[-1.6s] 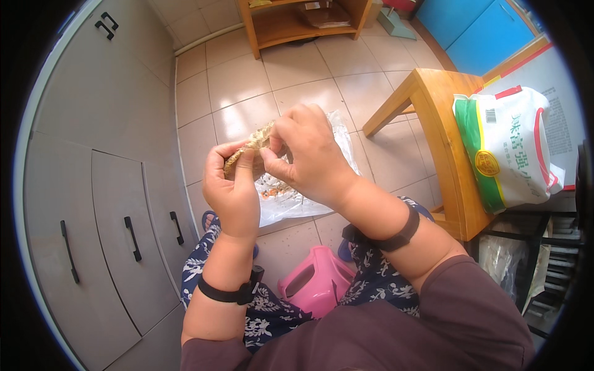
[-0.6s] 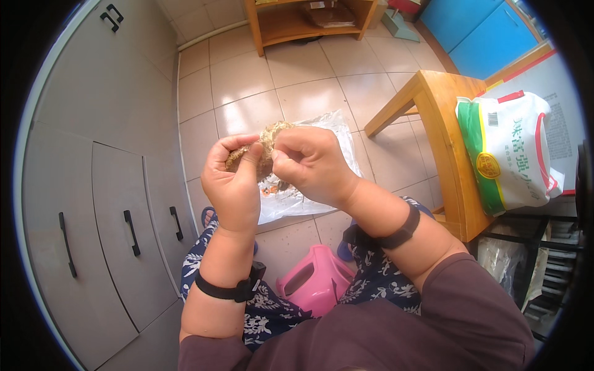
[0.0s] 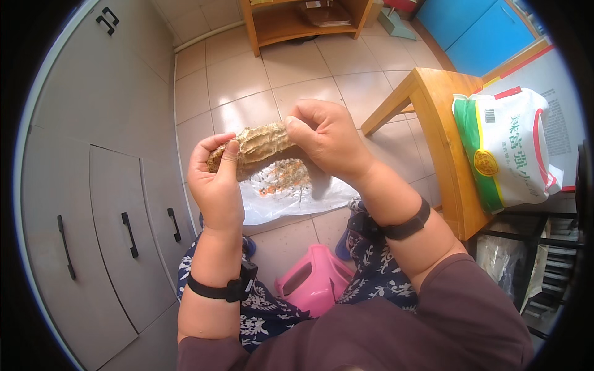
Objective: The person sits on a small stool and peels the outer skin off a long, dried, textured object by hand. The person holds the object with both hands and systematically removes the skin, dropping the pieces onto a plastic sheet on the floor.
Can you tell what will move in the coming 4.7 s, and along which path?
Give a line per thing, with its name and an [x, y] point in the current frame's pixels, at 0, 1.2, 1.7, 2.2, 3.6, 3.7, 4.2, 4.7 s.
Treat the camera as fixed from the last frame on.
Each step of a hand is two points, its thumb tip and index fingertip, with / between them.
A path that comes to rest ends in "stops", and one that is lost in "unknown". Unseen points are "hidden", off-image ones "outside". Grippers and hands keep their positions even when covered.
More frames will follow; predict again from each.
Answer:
long dried loofah gourd: [267, 144] [262, 151] [273, 141] [276, 142] [272, 152] [271, 151] [277, 150] [284, 161]
left hand: [231, 141]/[230, 137] [249, 143]/[248, 141] [231, 142]/[232, 139] [225, 145]/[226, 144] [255, 153]/[253, 151] [254, 153]/[251, 151] [241, 155]/[239, 153] [252, 172]/[247, 166]
right hand: [287, 124]/[294, 133] [271, 151]/[282, 145] [297, 108]/[295, 111] [327, 86]/[330, 91] [287, 142]/[292, 138] [286, 138]/[295, 136] [311, 111]/[315, 109] [300, 124]/[297, 115]

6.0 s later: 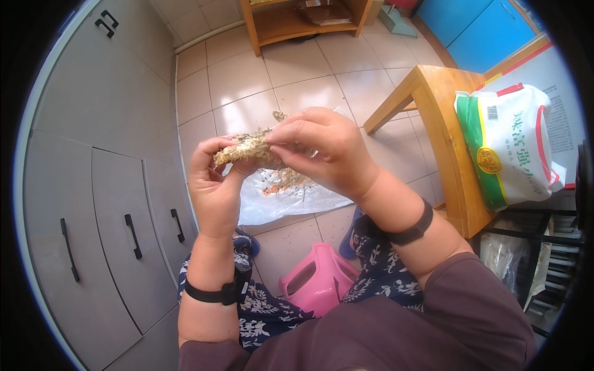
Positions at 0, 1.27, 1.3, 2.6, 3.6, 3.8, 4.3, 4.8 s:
long dried loofah gourd: [258, 150] [271, 141] [271, 141] [273, 139] [259, 142] [259, 146] [268, 143] [264, 133]
left hand: [249, 159]/[231, 145] [269, 161]/[263, 154] [269, 161]/[264, 154] [260, 165]/[256, 162] [263, 161]/[247, 149] [261, 161]/[248, 151] [253, 162]/[229, 145] [267, 161]/[215, 126]
right hand: [279, 152]/[275, 140] [279, 156]/[297, 154] [279, 155]/[297, 154] [287, 147]/[295, 143] [272, 159]/[274, 152] [270, 153]/[274, 146] [293, 142]/[292, 137] [260, 162]/[264, 151]

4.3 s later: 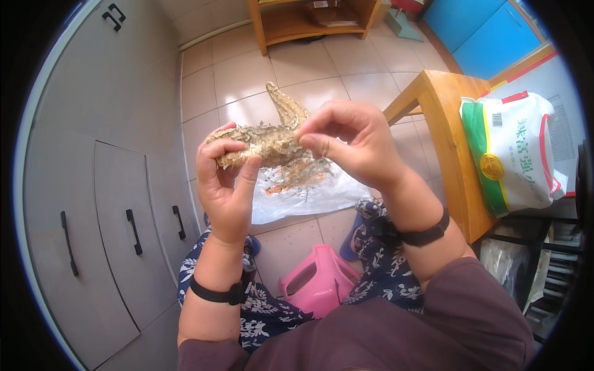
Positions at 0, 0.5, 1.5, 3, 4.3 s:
long dried loofah gourd: [277, 142] [272, 132] [262, 143] [275, 145] [276, 161]
left hand: [260, 161]/[236, 143] [274, 160]/[223, 123] [279, 158]/[260, 141] [248, 155]/[243, 124] [276, 162]/[267, 131]
right hand: [302, 142]/[301, 137] [268, 161]/[273, 150] [282, 167]/[288, 158] [273, 155]/[280, 142] [287, 146]/[293, 140]

